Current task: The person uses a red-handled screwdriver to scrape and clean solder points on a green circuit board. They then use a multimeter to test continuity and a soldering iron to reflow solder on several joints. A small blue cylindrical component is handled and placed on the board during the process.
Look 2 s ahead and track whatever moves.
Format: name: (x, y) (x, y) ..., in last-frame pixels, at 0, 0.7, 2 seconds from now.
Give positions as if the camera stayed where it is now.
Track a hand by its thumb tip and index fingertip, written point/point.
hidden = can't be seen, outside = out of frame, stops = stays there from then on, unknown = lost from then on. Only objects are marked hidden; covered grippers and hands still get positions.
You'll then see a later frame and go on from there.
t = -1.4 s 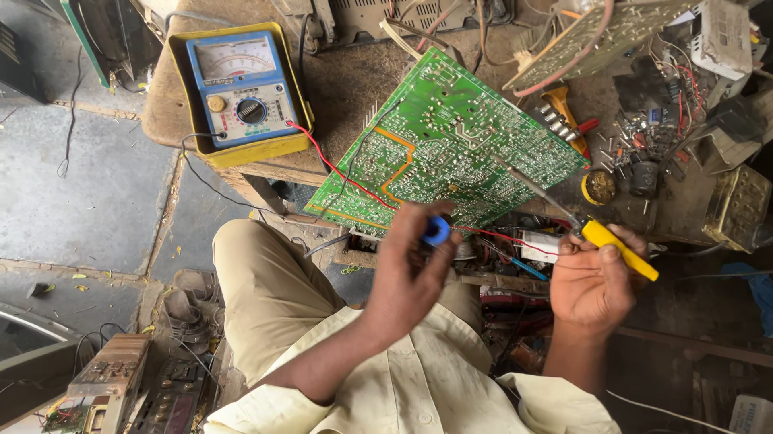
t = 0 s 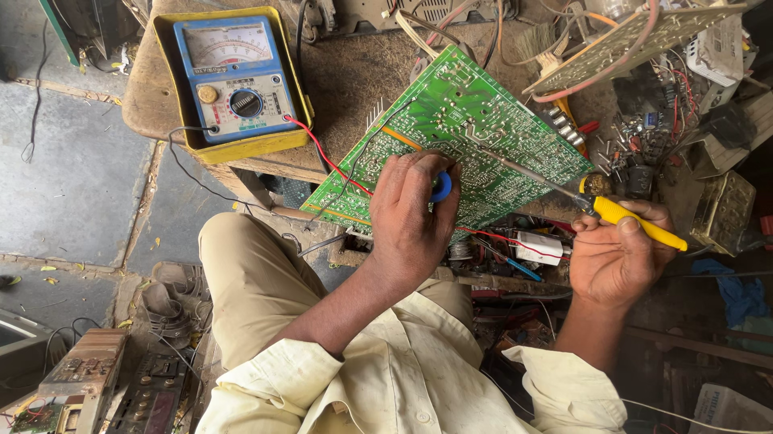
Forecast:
yellow-handled soldering iron: (592, 203) (614, 181) (617, 179)
blue desoldering pump: (440, 184) (453, 180) (456, 180)
right hand: (633, 223)/(627, 215) (661, 201)/(663, 195) (667, 191)/(670, 190)

